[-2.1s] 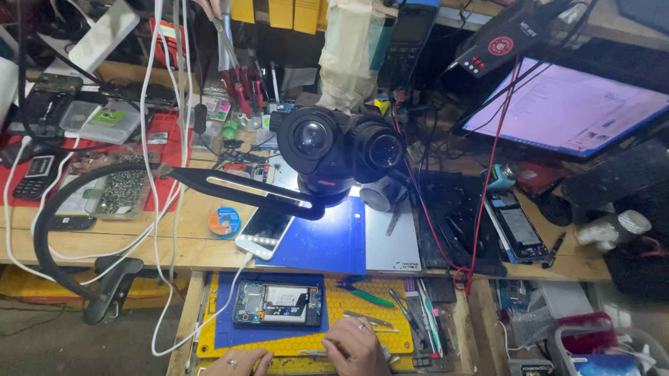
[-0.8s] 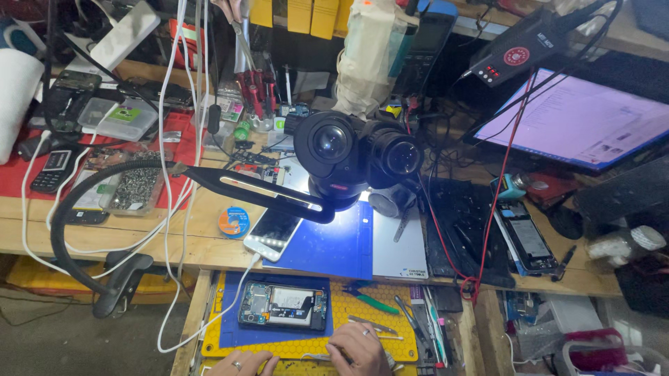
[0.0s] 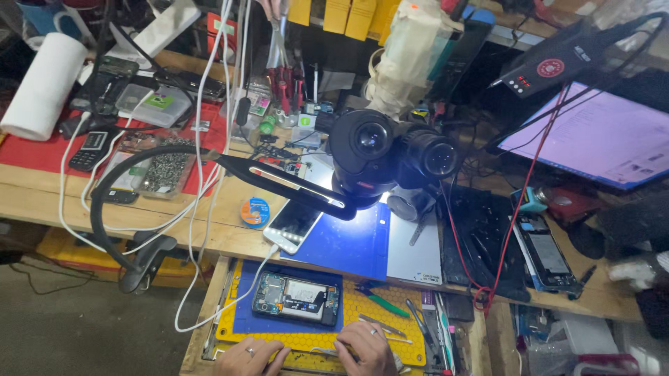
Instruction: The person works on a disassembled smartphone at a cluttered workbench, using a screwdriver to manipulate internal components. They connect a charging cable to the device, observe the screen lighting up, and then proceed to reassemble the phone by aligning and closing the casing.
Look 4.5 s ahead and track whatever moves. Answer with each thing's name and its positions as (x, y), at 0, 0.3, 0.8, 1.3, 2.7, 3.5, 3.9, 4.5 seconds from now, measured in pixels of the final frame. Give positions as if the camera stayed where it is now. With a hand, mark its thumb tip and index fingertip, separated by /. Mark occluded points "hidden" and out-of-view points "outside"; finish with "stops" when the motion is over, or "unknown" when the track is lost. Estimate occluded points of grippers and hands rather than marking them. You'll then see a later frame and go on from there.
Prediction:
white iPhone: (293, 222) (293, 222) (293, 222) (293, 222) (302, 219) (332, 239) (329, 250) (327, 239)
left hand: (283, 347)/(277, 346) (285, 348)/(278, 346) (284, 346)/(277, 345) (284, 342)/(278, 341) (312, 234)/(299, 207) (335, 252)/(323, 224) (322, 251)/(313, 233) (316, 259)/(308, 236)
right hand: (339, 344)/(342, 341) (341, 342)/(343, 339) (343, 340)/(344, 337) (448, 261)/(482, 213) (347, 254)/(349, 241) (347, 258)/(351, 240) (340, 270)/(346, 243) (311, 277)/(343, 232)

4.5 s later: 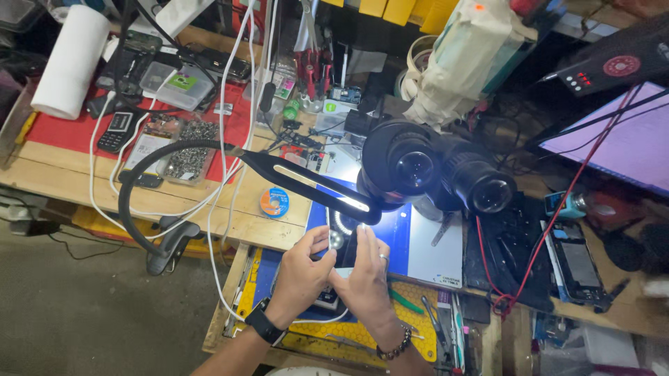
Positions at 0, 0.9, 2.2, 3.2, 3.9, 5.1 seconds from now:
white iPhone: (346, 232) (345, 240) (361, 249) stops
left hand: (334, 252)/(327, 228) (340, 264)/(331, 236) (337, 286)/(333, 270) (338, 305)/(347, 258) (336, 287)/(346, 250) (328, 295)/(354, 250)
right hand: (328, 268)/(363, 226) (358, 263)/(365, 233) (403, 265)/(389, 245) (385, 275)/(390, 246) (381, 274)/(390, 244) (379, 275)/(388, 247)

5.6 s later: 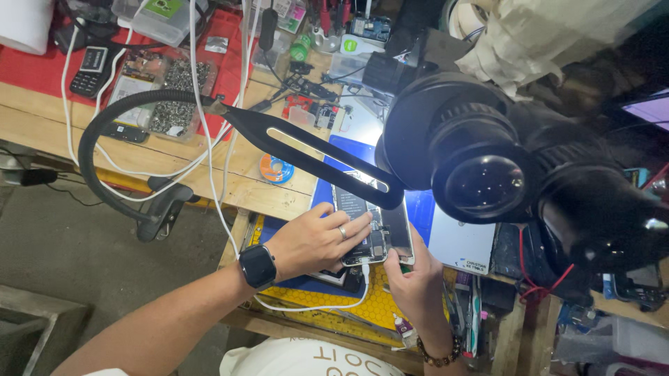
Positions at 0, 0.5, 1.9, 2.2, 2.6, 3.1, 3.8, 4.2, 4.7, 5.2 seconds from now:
left hand: (335, 264)/(368, 226) (344, 255)/(367, 228) (345, 246)/(366, 226) (340, 259)/(368, 228) (335, 267)/(368, 228) (335, 264)/(368, 227) stops

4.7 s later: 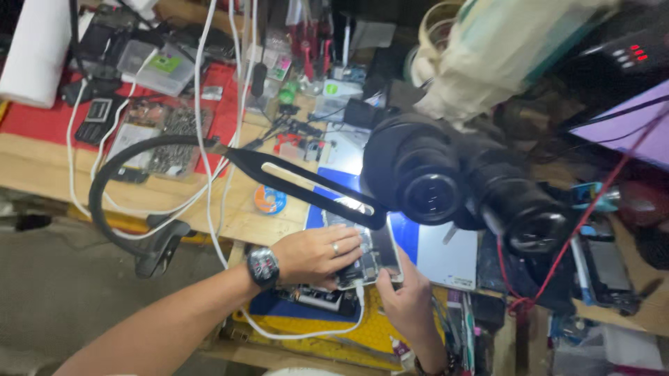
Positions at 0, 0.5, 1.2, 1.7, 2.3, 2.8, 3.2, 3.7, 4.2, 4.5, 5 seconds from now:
left hand: (327, 289)/(360, 249) (327, 288)/(359, 252) (326, 290)/(360, 251) (326, 291)/(360, 250) (327, 289)/(359, 251) (327, 291)/(359, 252) (326, 288)/(358, 251) (325, 289)/(360, 249) (327, 287)/(361, 249) (330, 282)/(360, 250) (337, 264)/(359, 246)

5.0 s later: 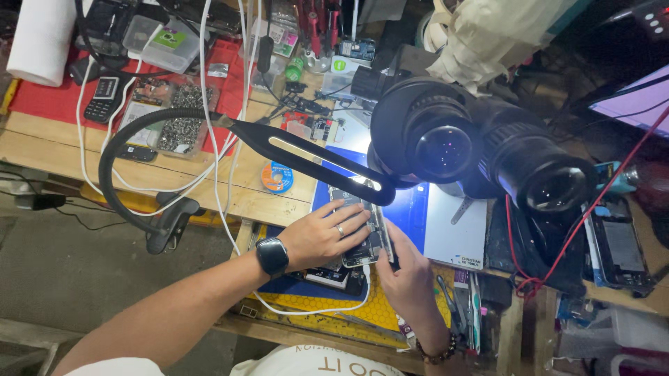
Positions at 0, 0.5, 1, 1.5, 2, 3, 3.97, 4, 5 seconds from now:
white iPhone: (365, 228) (358, 231) (360, 228) (358, 227) (356, 228) (359, 226) (350, 230) (349, 229) (365, 219)
left hand: (344, 244)/(366, 226) (340, 251)/(358, 231) (338, 248)/(358, 231) (335, 248)/(355, 231) (331, 248)/(352, 230) (352, 274)/(358, 233) (333, 270)/(350, 234) (331, 268)/(349, 234) (344, 238)/(353, 232)
right hand: (381, 250)/(385, 218) (362, 271)/(376, 233) (375, 279)/(374, 266) (385, 266)/(380, 251) (381, 215)/(376, 219) (380, 216)/(379, 222) (368, 212)/(372, 230) (368, 213)/(371, 228) (388, 211)/(389, 223)

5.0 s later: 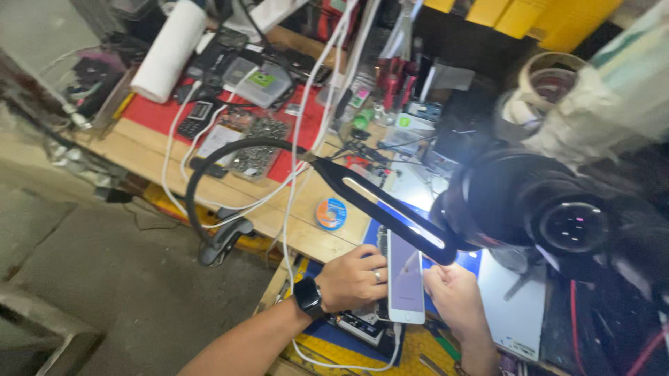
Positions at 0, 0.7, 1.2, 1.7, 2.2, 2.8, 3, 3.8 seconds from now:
white iPhone: (403, 276) (404, 276) (395, 279) (392, 280) stops
right hand: (427, 272)/(426, 285) (425, 271)/(425, 281) (418, 271)/(424, 287) (414, 270)/(418, 285) (415, 269)/(418, 283) (414, 270)/(418, 282) (413, 271)/(419, 286) (411, 269)/(408, 267)

